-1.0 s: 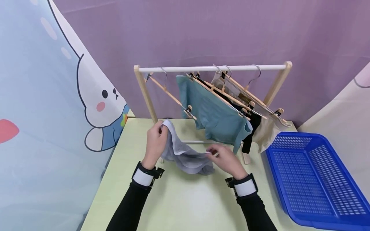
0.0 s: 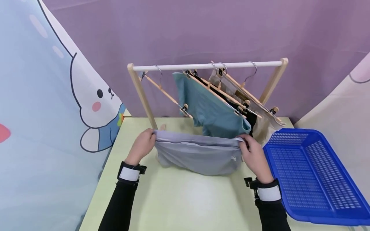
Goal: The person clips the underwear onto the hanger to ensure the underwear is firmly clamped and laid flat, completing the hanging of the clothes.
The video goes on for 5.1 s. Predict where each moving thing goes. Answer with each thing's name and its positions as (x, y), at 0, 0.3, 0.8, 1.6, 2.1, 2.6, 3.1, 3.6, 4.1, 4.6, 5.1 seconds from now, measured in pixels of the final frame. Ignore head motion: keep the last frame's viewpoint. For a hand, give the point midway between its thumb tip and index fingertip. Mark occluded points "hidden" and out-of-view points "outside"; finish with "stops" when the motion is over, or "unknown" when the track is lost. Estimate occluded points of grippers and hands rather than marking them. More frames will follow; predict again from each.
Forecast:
gray boxer briefs: (198, 153) (210, 158) (206, 158) (195, 173) (198, 172) (197, 165) (197, 169) (199, 175) (197, 185) stops
left hand: (154, 135) (163, 141) (165, 138) (191, 140) (197, 156) (176, 162) (151, 165) (142, 177) (161, 150) (174, 178) (169, 167)
right hand: (238, 139) (248, 139) (240, 148) (193, 147) (198, 144) (216, 140) (236, 146) (251, 161) (229, 151) (215, 165) (215, 168)

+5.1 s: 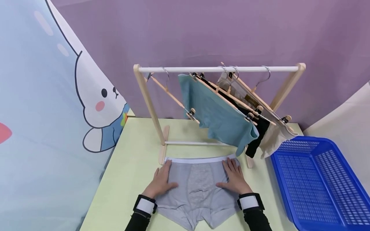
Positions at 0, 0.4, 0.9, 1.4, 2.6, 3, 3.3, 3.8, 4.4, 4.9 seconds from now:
left hand: (172, 171) (156, 153) (147, 131) (151, 110) stops

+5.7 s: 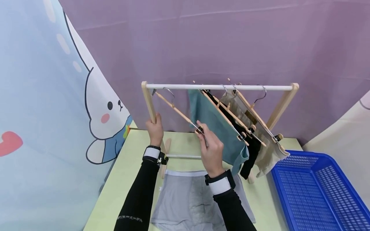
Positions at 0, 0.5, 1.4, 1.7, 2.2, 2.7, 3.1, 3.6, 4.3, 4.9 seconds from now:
wooden clip hanger: (176, 110) (180, 119) (195, 153) (196, 156) (195, 158) (195, 161) (195, 166) (197, 167) (199, 168) (195, 170)
left hand: (157, 119) (157, 119) (159, 119) (160, 137) (205, 196) (206, 209) (205, 207) (182, 175) (190, 176) (221, 168)
right hand: (195, 128) (198, 136) (211, 158) (213, 159) (214, 160) (215, 163) (216, 166) (218, 166) stops

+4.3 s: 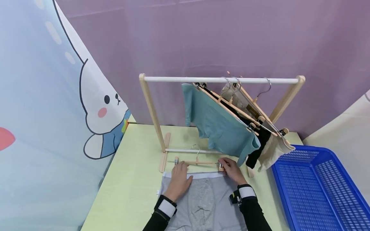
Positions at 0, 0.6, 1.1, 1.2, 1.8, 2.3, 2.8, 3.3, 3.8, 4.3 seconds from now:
left hand: (190, 171) (222, 163) (222, 167) (221, 167) (222, 165) (219, 165) (218, 165) (217, 161) stops
right hand: (218, 161) (218, 163) (224, 171) (224, 173) (225, 173) (227, 169) (228, 169) (223, 171) (222, 170) (223, 168)

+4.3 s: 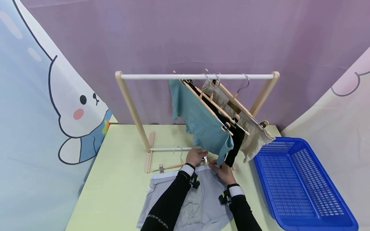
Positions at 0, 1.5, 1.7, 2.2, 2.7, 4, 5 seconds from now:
gray boxer briefs: (187, 200) (190, 198) (189, 198) (191, 196) (193, 197) (196, 198) (196, 198)
wooden clip hanger: (182, 165) (184, 166) (184, 166) (188, 165) (189, 165) (195, 169) (196, 168)
left hand: (202, 156) (189, 151) (178, 151) (161, 167) (166, 174) (164, 178) (166, 180)
right hand: (209, 164) (213, 162) (213, 163) (218, 164) (216, 159) (170, 169) (170, 166)

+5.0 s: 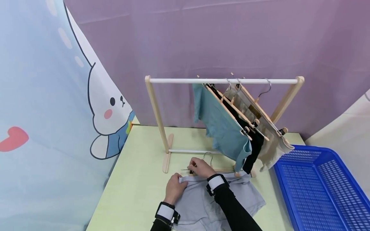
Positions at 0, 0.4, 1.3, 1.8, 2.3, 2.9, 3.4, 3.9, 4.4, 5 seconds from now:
left hand: (184, 181) (188, 180) (188, 177) (187, 174) (188, 173) stops
right hand: (188, 167) (187, 169) (188, 164) (189, 163) (188, 164) (188, 163) (188, 159) (189, 162) (188, 161) (188, 164)

